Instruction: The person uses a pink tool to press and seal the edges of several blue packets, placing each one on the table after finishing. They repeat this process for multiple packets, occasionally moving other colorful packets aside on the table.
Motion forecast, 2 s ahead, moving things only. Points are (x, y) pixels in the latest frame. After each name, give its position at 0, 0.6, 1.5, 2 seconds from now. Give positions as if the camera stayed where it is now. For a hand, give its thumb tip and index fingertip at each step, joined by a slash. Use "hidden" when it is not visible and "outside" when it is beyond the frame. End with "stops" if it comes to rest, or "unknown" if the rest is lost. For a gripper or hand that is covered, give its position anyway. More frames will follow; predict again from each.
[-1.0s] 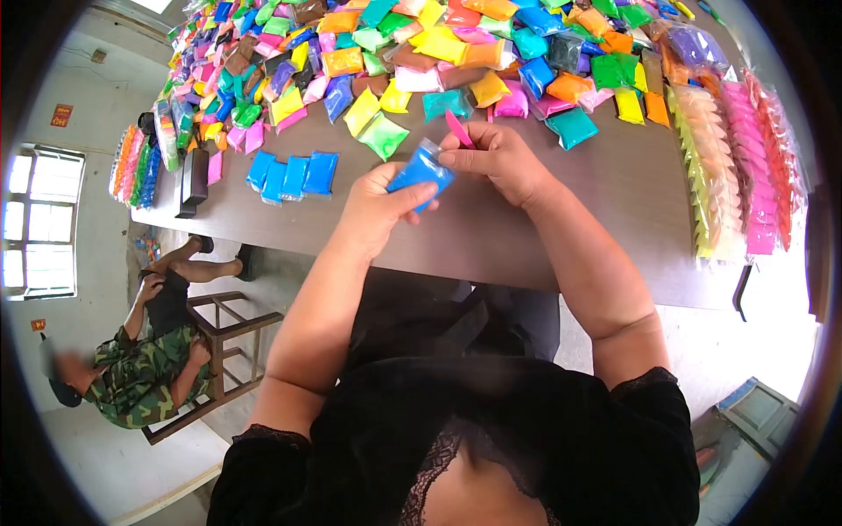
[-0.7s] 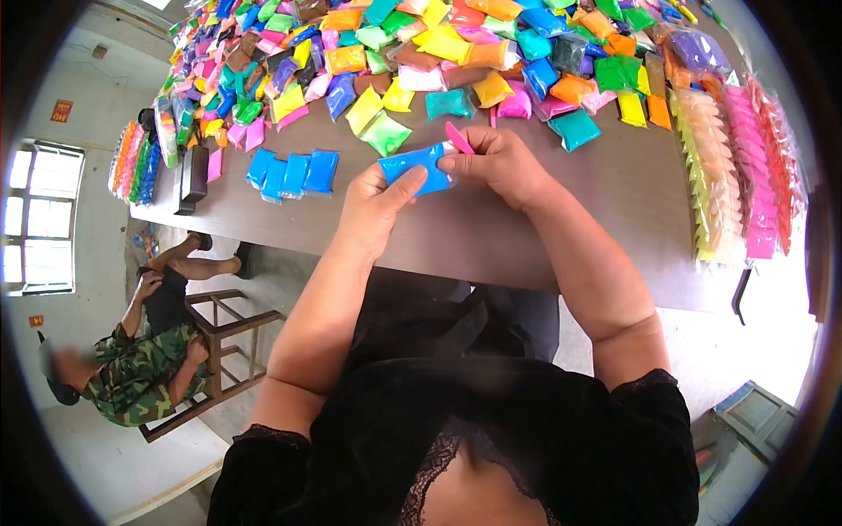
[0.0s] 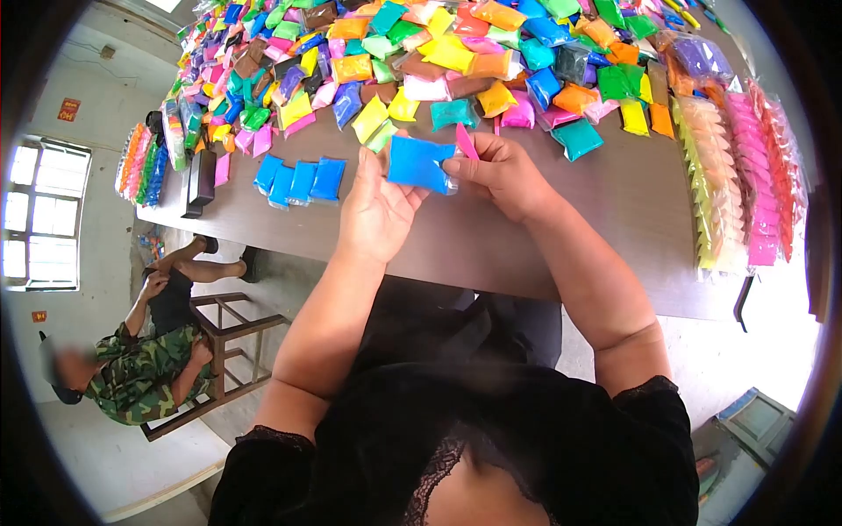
blue clay packet: (421, 164) (370, 181) (380, 214) (380, 214)
pink plastic tool: (466, 142) (468, 132) stops
left hand: (371, 151)/(400, 134) (384, 182)/(371, 138) (439, 279)/(428, 222) outside
right hand: (444, 161)/(443, 161) (449, 146)/(458, 165) (458, 140)/(471, 157) (459, 140)/(467, 159)

